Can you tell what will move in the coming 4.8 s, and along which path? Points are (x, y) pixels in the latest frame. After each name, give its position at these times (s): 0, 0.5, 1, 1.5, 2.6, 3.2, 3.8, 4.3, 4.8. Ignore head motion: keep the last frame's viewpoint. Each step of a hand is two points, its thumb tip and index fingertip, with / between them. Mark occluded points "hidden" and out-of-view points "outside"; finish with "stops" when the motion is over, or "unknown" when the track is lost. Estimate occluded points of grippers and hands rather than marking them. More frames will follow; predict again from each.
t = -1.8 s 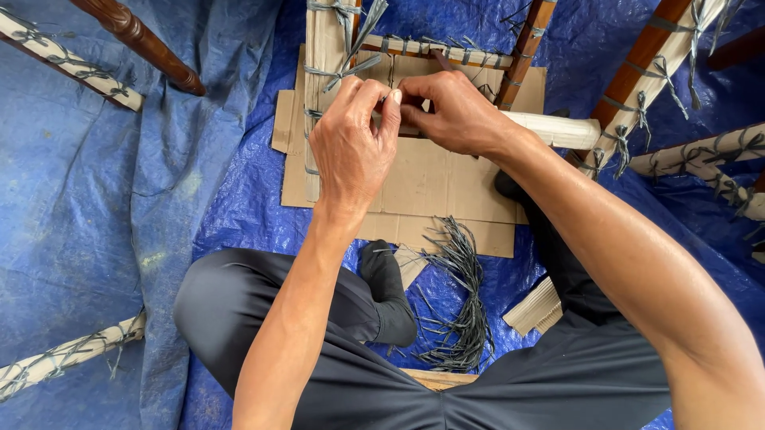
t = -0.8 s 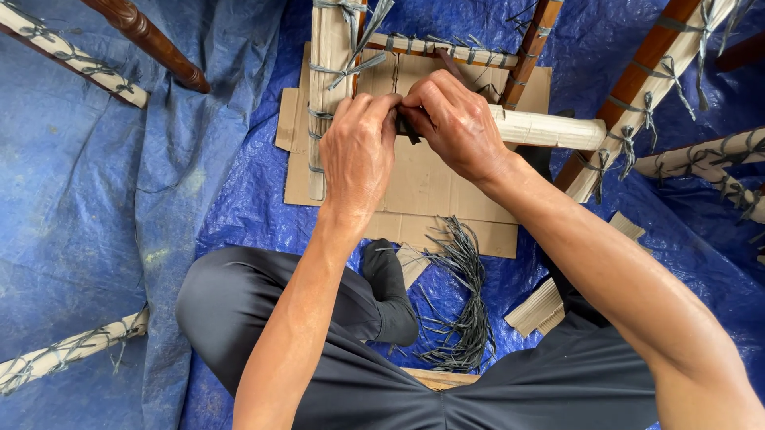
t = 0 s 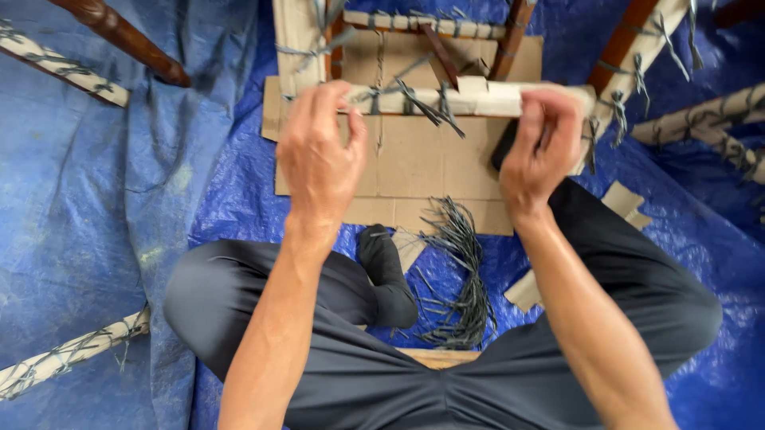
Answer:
bundle of grey plastic strings: (464, 275) (462, 277) (473, 246) (486, 244) (483, 251) (689, 286) stops
grey plastic string: hidden hidden hidden hidden (534, 153) (557, 120) (478, 134) (468, 153) (481, 144)
left hand: (354, 112)/(349, 94) (464, 117)/(483, 94) (539, 59)/(548, 61) (476, 180)/(483, 166) (528, 140)/(522, 131) (544, 100)/(554, 95) (485, 117)/(484, 99) (486, 96)/(470, 87) (496, 86)/(483, 86)
right hand: (523, 107)/(522, 102) (447, 259)/(477, 245) (458, 244)/(463, 242) (468, 237)/(466, 239) (463, 240)/(461, 239) (555, 151)/(556, 136) (471, 154)/(458, 146) (502, 107)/(482, 122) (499, 112)/(479, 128)

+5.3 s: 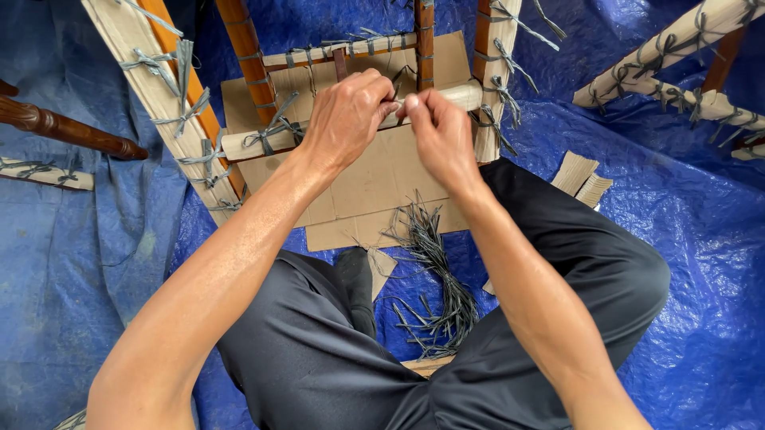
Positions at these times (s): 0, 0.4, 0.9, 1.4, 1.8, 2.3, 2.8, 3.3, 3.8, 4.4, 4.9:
grey plastic string: (398, 105) (399, 82) (397, 117) (399, 117) (399, 120) (398, 118) (410, 108) (402, 107) (400, 120) (403, 110) (404, 107)
left hand: (393, 105)/(382, 101) (390, 111)/(396, 105) (402, 92)/(387, 96) (391, 76)/(384, 83) (381, 65)/(374, 75) (394, 85)/(380, 87) (416, 98)/(407, 91) (399, 103)/(394, 96) (392, 108)/(393, 107) (410, 86)/(401, 98) (412, 83)/(393, 108)
right hand: (410, 98)/(403, 115) (394, 37)/(389, 59) (409, 147)/(414, 126) (396, 140)/(380, 143) (396, 147)/(381, 151) (416, 130)/(416, 124) (403, 104)/(402, 110) (404, 96)/(405, 113) (409, 115)/(411, 103) (405, 104)/(412, 99) (411, 106)/(415, 101)

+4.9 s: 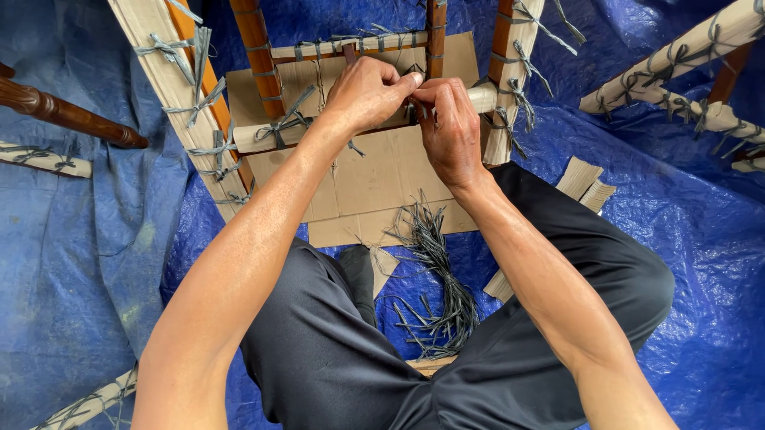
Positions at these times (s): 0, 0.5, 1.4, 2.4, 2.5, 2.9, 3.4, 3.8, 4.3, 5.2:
grey plastic string: (411, 102) (409, 101) (419, 107) (407, 102) (400, 109) (396, 102) (398, 111) (393, 111) (388, 104) (399, 104)
left hand: (419, 77)/(399, 102) (418, 77)/(404, 93) (418, 105)/(418, 98) (398, 94)/(391, 93) (402, 105)/(398, 101) (409, 86)/(407, 80) (397, 110)/(391, 104) (401, 99)/(408, 83) (400, 106)/(397, 76) (402, 105)/(397, 101)
right hand: (418, 101)/(423, 95) (413, 96)/(423, 95) (429, 91)/(435, 96) (419, 96)/(421, 104) (413, 94)/(416, 98) (401, 100)/(402, 98) (407, 93)/(412, 102) (408, 108)/(415, 107) (410, 106)/(416, 95) (410, 111)/(420, 107)

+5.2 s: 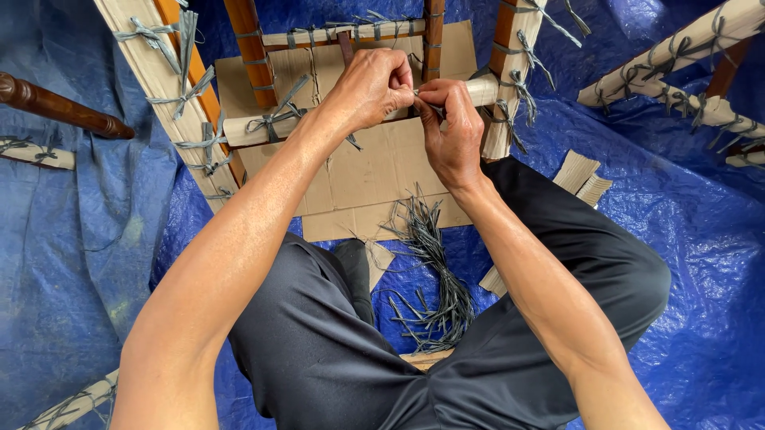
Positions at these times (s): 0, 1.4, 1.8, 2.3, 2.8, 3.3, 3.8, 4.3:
bundle of grey plastic strings: (441, 271) (435, 258) (434, 252) (447, 267) (460, 278) stops
grey plastic string: (416, 94) (500, 123) stops
grey plastic string: hidden hidden (407, 194) (456, 166) (465, 155) (446, 139) (447, 118) (447, 121)
left hand: (406, 95)/(401, 90) (409, 172)/(414, 168) (393, 192)/(392, 183) (440, 131)/(433, 129) (467, 132)/(451, 131) (439, 58)/(421, 79) (447, 81)/(433, 86) (444, 30)/(439, 39)
right hand: (416, 101)/(426, 98) (426, 247)/(437, 239) (428, 248)/(438, 236) (448, 255)/(453, 245) (468, 186)/(474, 158) (439, 156)/(428, 154) (438, 106)/(428, 120) (456, 143)/(443, 159)

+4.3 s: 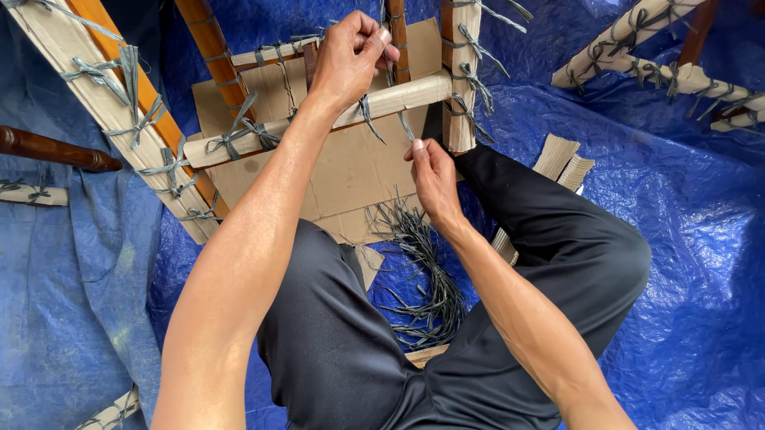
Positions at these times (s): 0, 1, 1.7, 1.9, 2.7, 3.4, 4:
grey plastic string: (403, 119) (404, 106) (405, 108) (405, 100) (391, 72) (410, 86) (411, 97)
left hand: (386, 31)/(383, 40) (402, 71)/(392, 75) (387, 53)/(379, 60) (399, 76)/(394, 66) (401, 70)/(395, 67) (407, 85)/(402, 79) (382, 82)/(382, 60)
right hand: (415, 140)/(406, 157) (446, 99)/(445, 87) (407, 149)/(402, 163) (418, 123)/(419, 140) (402, 81)/(403, 87) (418, 63)/(417, 72) (433, 103)/(433, 108)

